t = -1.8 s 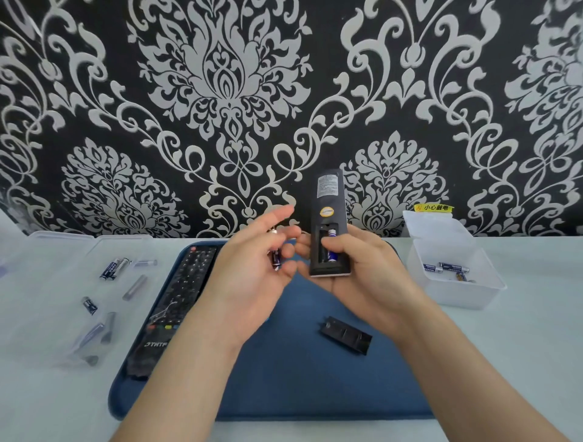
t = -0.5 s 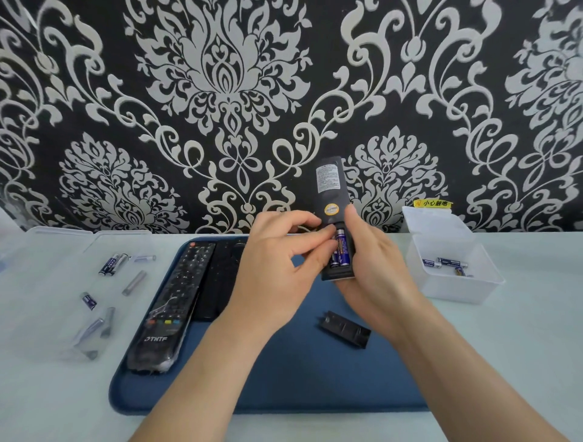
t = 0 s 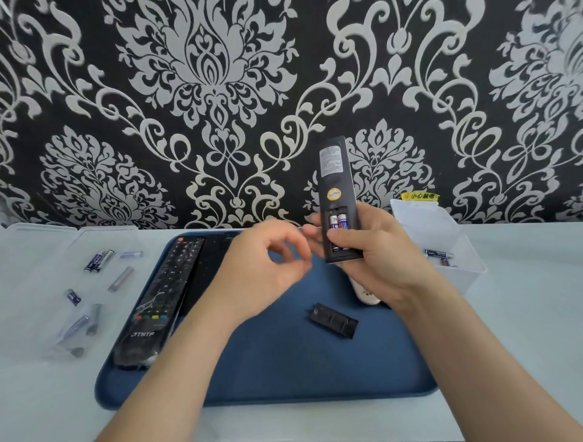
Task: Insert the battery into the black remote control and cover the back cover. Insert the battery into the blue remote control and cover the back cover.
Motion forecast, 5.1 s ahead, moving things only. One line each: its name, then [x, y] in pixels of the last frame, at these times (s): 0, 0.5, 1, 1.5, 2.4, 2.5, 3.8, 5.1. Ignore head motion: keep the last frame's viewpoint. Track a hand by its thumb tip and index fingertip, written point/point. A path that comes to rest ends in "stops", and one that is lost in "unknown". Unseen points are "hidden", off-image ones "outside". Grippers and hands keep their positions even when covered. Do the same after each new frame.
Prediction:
black-backed remote with white face and colorful buttons: [338, 200] [348, 208] [325, 227] [316, 224] [325, 217] [324, 216] [327, 271] [323, 313]
small black battery cover: [332, 321] [330, 322] [314, 262] [303, 243] [325, 250] [323, 249] hidden hidden
blue and silver battery: [334, 231] [342, 237] [335, 248] [327, 260] hidden hidden hidden hidden
blue remote with white face: hidden [250, 241] [250, 241] [250, 241] [250, 241] [250, 241] [250, 241] [263, 250]
left hand: [311, 262]/[312, 254] [330, 328]/[333, 318] [305, 260]/[311, 255] [319, 265]/[308, 222] [333, 273]/[328, 229] [331, 274]/[325, 234] [337, 281]/[323, 258] [234, 246]/[248, 234]
right hand: [324, 237]/[315, 214] [331, 220]/[327, 214] [312, 248]/[311, 238] [307, 231]/[292, 227] [342, 198]/[302, 211] [340, 197]/[301, 212] [339, 267]/[334, 257] [282, 253]/[264, 251]

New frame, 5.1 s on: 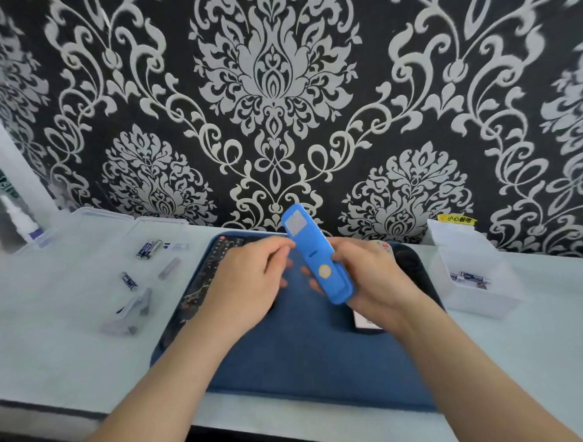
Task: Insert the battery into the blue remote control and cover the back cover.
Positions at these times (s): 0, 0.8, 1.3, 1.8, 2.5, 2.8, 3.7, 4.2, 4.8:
blue remote with white face: [317, 253] [364, 238] [375, 244] [371, 241] [355, 247] [356, 243] [346, 252] [363, 246] [360, 244]
blue battery cover with round sticker: [325, 272] [359, 266] [365, 277] [312, 324] [312, 349] stops
dark blue battery: hidden hidden hidden [367, 263] [356, 273] [361, 267] [349, 275] [337, 253] [324, 226]
dark blue battery: hidden hidden hidden [358, 261] [349, 271] [350, 267] [341, 276] [347, 269] [354, 261]
left hand: [286, 247]/[299, 238] [360, 271]/[363, 234] [363, 285]/[370, 259] [324, 308]/[334, 311] [349, 282]/[354, 262] [359, 280]/[359, 260] [350, 286]/[351, 266] [355, 269]/[369, 267] [308, 214]/[318, 205]
right hand: [328, 259]/[309, 255] [356, 246]/[321, 230] [369, 271]/[337, 240] [371, 234]/[343, 244] [364, 221]/[323, 241] [375, 219]/[323, 232] [362, 222]/[310, 246] [385, 219]/[331, 235] [378, 219]/[334, 233]

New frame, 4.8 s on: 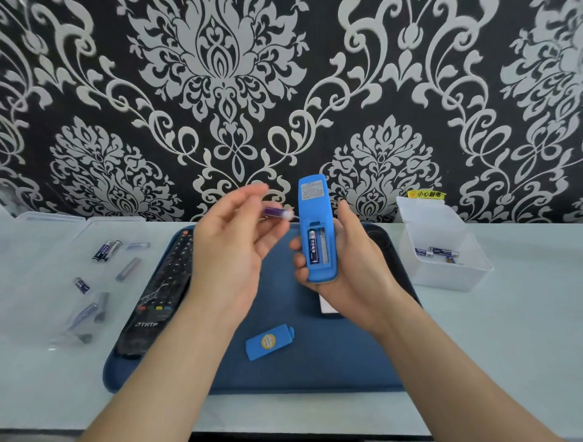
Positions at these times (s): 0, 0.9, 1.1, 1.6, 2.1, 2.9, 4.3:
blue remote with white face: [317, 228] [313, 234] [314, 234] [307, 233] [286, 253] [276, 263] [276, 263]
dark blue battery: [276, 212] hidden hidden hidden [246, 241] hidden hidden
dark blue battery: [313, 246] [308, 254] [307, 253] [298, 246] [254, 234] hidden hidden
left hand: [257, 201]/[267, 190] [314, 258]/[312, 237] [310, 254]/[309, 243] [311, 248]/[289, 240] [257, 221]/[264, 226] [422, 200]/[451, 185] [97, 247]/[110, 248]
right hand: [335, 200]/[292, 219] [319, 209]/[286, 221] [320, 209]/[289, 222] [318, 208]/[279, 230] [287, 259]/[298, 262] [434, 214]/[413, 216] [114, 234]/[121, 228]

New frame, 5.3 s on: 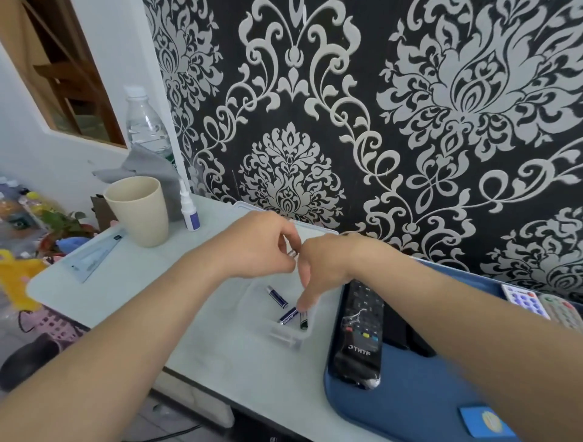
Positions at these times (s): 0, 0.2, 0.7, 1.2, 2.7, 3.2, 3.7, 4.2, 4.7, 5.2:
blue remote with white face: [471, 321] [471, 321] [471, 321] [471, 321] outside [563, 304] [573, 307] outside [573, 310] [576, 305]
silver and black battery: hidden hidden [333, 219] [520, 290] [581, 306] outside outside outside outside outside
silver and black battery: [292, 253] [292, 248] [292, 232] [499, 283] [538, 305] [579, 328] [574, 320] outside outside outside
left hand: [290, 261]/[305, 253] [278, 279]/[289, 274] [302, 215]/[317, 221] [531, 301]/[541, 284] outside outside outside [570, 297]/outside outside outside
right hand: [294, 308]/[310, 281] [295, 336]/[291, 289] [332, 237]/[324, 248] [534, 285]/[515, 264] outside/[558, 288] outside/[561, 275] outside outside/[582, 283] outside/[570, 286] outside/[568, 286]

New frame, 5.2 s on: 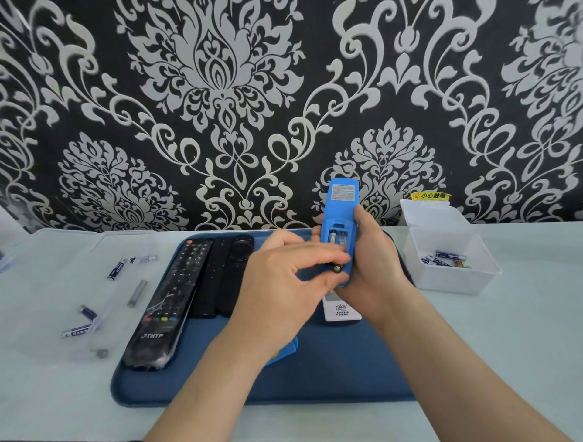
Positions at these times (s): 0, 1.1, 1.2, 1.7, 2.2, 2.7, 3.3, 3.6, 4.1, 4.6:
blue remote with white face: [340, 230] [315, 231] [309, 230] [315, 236] [298, 243] [300, 242] [287, 243] [293, 274] [299, 270] [298, 269]
blue battery cover with round sticker: [283, 352] [283, 352] [283, 352] [280, 346] [291, 257] [303, 267] hidden hidden hidden hidden
silver and black battery: [332, 240] [313, 250] [310, 260] [313, 257] hidden hidden hidden hidden hidden hidden
silver and black battery: [336, 264] [322, 253] [320, 259] [323, 257] hidden hidden hidden hidden hidden hidden
left hand: [347, 276]/[352, 247] [325, 262]/[315, 211] [314, 251]/[311, 215] [290, 360]/[301, 332] [287, 250]/[286, 227] [305, 259]/[304, 231] [289, 265]/[304, 250] [280, 280]/[294, 275] [319, 305]/[301, 269] [289, 288]/[298, 263]
right hand: [351, 205]/[315, 217] [306, 220]/[283, 227] [299, 239]/[279, 230] [308, 236]/[294, 228] [309, 214]/[271, 225] [312, 221]/[279, 227] [295, 229]/[272, 235] [298, 299]/[311, 260] [303, 336]/[314, 268] [283, 309]/[290, 257]

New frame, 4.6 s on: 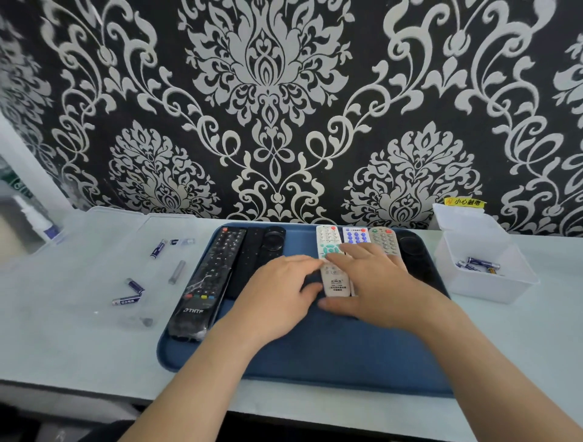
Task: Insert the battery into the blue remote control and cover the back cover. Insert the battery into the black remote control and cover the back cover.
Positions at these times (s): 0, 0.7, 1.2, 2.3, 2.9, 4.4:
blue remote with white face: [332, 261] [295, 247] stops
blue and white battery: [183, 242] [183, 242] hidden [213, 202] [225, 243] hidden
blue and white battery: [135, 286] [135, 286] [137, 289] [192, 220] hidden hidden
slim rounded black remote: [270, 250] [270, 250] [270, 250] [270, 250] [274, 264] [365, 236]
left hand: [319, 279]/[329, 256] [141, 236]/[159, 237] [134, 281]/[149, 270] [200, 180]/[219, 196] [220, 213]/[237, 206] [374, 278]/[373, 227]
right hand: [313, 298]/[320, 250] [204, 249]/[199, 234] [169, 233]/[163, 235] [208, 210]/[196, 215] [259, 265]/[270, 250] [378, 206]/[345, 219]

